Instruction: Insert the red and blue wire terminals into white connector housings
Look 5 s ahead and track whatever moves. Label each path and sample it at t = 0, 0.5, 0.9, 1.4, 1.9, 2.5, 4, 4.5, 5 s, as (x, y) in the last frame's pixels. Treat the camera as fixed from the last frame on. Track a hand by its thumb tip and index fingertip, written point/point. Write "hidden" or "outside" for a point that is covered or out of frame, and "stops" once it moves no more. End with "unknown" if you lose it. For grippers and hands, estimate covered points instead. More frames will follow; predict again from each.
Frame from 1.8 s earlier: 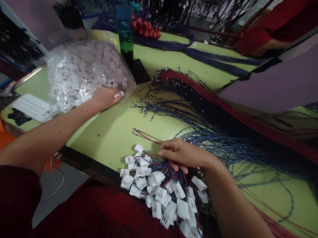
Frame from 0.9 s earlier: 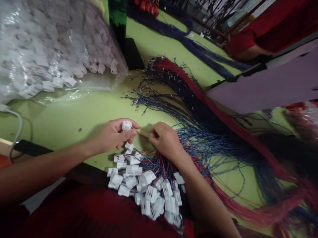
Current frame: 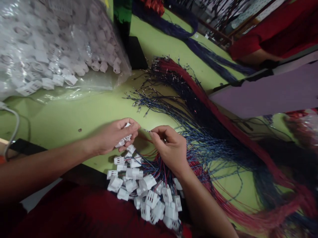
white connector housing: (128, 126) (137, 132) (138, 134) (137, 131) (138, 134) (139, 136) (139, 129) stops
red wire with terminal: (149, 132) (144, 134) (144, 137) (149, 140) (150, 142) (151, 142) (151, 142) (147, 140) (150, 141)
blue wire with terminals: hidden hidden hidden (170, 115) (167, 107) (153, 120) (150, 123) (148, 130) (148, 123)
left hand: (139, 125)/(136, 130) (140, 125)/(140, 130) (141, 133)/(141, 135) (141, 127)/(141, 131) (141, 129)/(143, 133) (142, 132)/(148, 125) (142, 126)/(141, 126) (143, 129)/(141, 128) (143, 129)/(140, 128)
right hand: (152, 133)/(150, 135) (149, 135)/(145, 138) (145, 135)/(141, 143) (180, 117)/(176, 118) (174, 108)/(169, 109) (159, 119)/(158, 123) (155, 127)/(155, 135) (150, 129)/(150, 137) (150, 128)/(150, 127)

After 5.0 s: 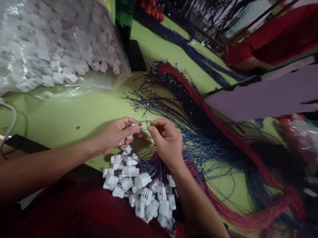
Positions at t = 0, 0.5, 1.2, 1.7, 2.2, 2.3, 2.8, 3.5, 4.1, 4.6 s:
white connector housing: (136, 128) (137, 129) (136, 129) (136, 129) (138, 145) (145, 180) stops
white connector housing: (129, 137) (129, 137) (128, 137) (128, 137) (126, 136) (129, 130) (133, 138) (135, 130) (136, 134) (135, 130)
red wire with terminal: (147, 139) (147, 139) (145, 138) (142, 136) (147, 149) hidden hidden hidden hidden hidden
blue wire with terminals: (146, 122) (146, 126) (145, 131) (142, 132) (147, 146) hidden hidden hidden hidden hidden
red wire with terminal: hidden hidden hidden hidden hidden hidden (139, 139) (143, 132) (141, 135) (141, 132)
left hand: (140, 127)/(138, 127) (140, 127)/(138, 127) (139, 128)/(137, 126) (139, 128)/(138, 128) (136, 123)/(138, 124) (134, 131)/(134, 125) (141, 142)/(139, 140) (137, 130)/(137, 130) (139, 134)/(139, 135) (138, 129)/(138, 131)
right hand: (147, 127)/(147, 126) (152, 126)/(150, 132) (150, 130)/(148, 136) (148, 130)/(145, 136) (146, 140)/(146, 148) (147, 139)/(146, 145) (145, 135)/(146, 138) (149, 131)/(147, 136) (144, 134)/(142, 140) (145, 133)/(141, 137)

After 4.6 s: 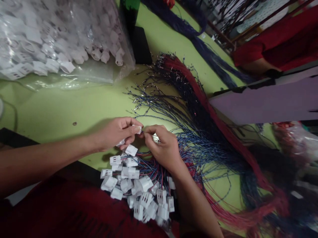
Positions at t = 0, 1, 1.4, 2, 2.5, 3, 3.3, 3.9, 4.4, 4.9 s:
red wire with terminal: (143, 132) (143, 133) (142, 132) (146, 139) (148, 139) (147, 139) (146, 140) (148, 139) (143, 138) (148, 140)
blue wire with terminals: hidden hidden hidden (143, 130) (149, 127) (146, 129) (146, 129) (148, 131) (144, 132) (150, 126)
left hand: (140, 128)/(140, 131) (141, 129)/(139, 132) (141, 128)/(139, 132) (144, 136)/(140, 141) (141, 131)/(143, 134) (141, 124)/(138, 134) (141, 128)/(141, 135) (139, 127)/(139, 127) (141, 129)/(140, 131) (141, 130)/(140, 130)
right hand: (147, 133)/(143, 137) (145, 133)/(142, 137) (145, 132)/(142, 136) (152, 130)/(149, 131) (152, 129)/(150, 128) (148, 132)/(147, 133) (148, 131)/(147, 134) (153, 134)/(152, 138) (147, 133)/(143, 138) (151, 130)/(150, 138)

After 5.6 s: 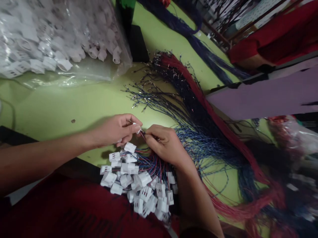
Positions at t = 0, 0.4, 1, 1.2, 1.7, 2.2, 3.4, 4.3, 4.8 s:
white connector housing: (137, 128) (137, 130) (162, 173) (162, 173) hidden hidden hidden hidden hidden
white connector housing: hidden hidden (120, 125) (125, 128) (135, 121) (136, 122) (137, 130) stops
red wire with terminal: hidden hidden hidden (150, 127) (148, 125) (148, 125) (144, 131) (149, 137) (148, 136)
left hand: (141, 128)/(139, 130) (140, 132)/(139, 132) (128, 113)/(132, 111) (132, 126)/(132, 116) (137, 124)/(138, 115) (140, 127)/(143, 118) (142, 134)/(146, 128) (142, 130)/(144, 129) (144, 126)/(142, 127)
right hand: (147, 134)/(147, 143) (145, 133)/(145, 142) (148, 136)/(145, 139) (151, 129)/(151, 132) (149, 126)/(149, 129) (151, 125)/(149, 130) (148, 128)/(146, 132) (153, 124)/(149, 124) (154, 123)/(148, 129)

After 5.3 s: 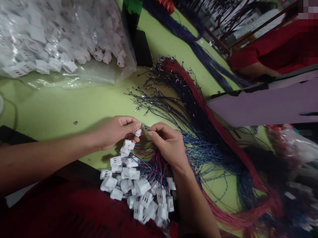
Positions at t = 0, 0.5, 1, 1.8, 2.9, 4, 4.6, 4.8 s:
white connector housing: (138, 132) (139, 130) (140, 130) (140, 129) (140, 131) (140, 135) (132, 127) (136, 149)
red wire with terminal: (147, 139) (148, 137) (148, 137) (148, 135) (146, 138) (144, 138) (139, 135) (145, 152)
blue wire with terminals: (147, 129) (148, 131) (148, 132) (149, 129) (146, 132) (145, 133) (140, 134) (146, 150)
left hand: (143, 125)/(140, 130) (143, 123)/(141, 124) (142, 123)/(140, 122) (142, 124)/(139, 121) (142, 123)/(139, 122) (145, 132)/(142, 128) (112, 64)/(112, 65) (113, 61)/(110, 65)
right hand: (149, 130)/(150, 134) (151, 132)/(151, 138) (151, 134)/(152, 141) (153, 131)/(150, 137) (151, 134)/(149, 140) (146, 135)/(142, 142) (140, 134)/(143, 142) (147, 148)/(150, 156)

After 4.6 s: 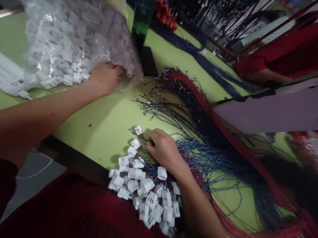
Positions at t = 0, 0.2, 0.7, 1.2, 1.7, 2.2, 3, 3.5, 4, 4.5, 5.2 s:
white connector housing: (139, 130) (143, 150) (163, 178) stops
red wire with terminal: (145, 139) (151, 154) hidden hidden hidden hidden hidden hidden hidden hidden hidden
blue wire with terminals: (146, 138) (151, 152) hidden hidden hidden hidden hidden hidden hidden hidden hidden
red wire with terminal: hidden (143, 138) (164, 128) (157, 129) (152, 133) (150, 136) (154, 136) (158, 139) (155, 138) (152, 139) (150, 138)
blue wire with terminals: hidden hidden hidden hidden hidden hidden hidden (171, 121) (154, 128) (152, 130) (151, 132)
left hand: (122, 76)/(122, 77) (123, 73)/(121, 77) (150, 129)/(148, 128) (149, 134)/(144, 128) (148, 135)/(149, 128) (148, 138)/(151, 133) (150, 137)/(151, 133) (150, 138)/(150, 134) (149, 132)/(152, 132) (149, 127)/(147, 135) (148, 124)/(149, 129)
right hand: (146, 138)/(148, 145) (153, 150)/(155, 158) (161, 132)/(160, 135) (160, 130)/(157, 131) (155, 136)/(152, 139) (152, 137)/(149, 142) (161, 129)/(157, 131) (178, 126)/(175, 126) (157, 130)/(156, 133) (156, 133)/(153, 135) (154, 134)/(152, 137)

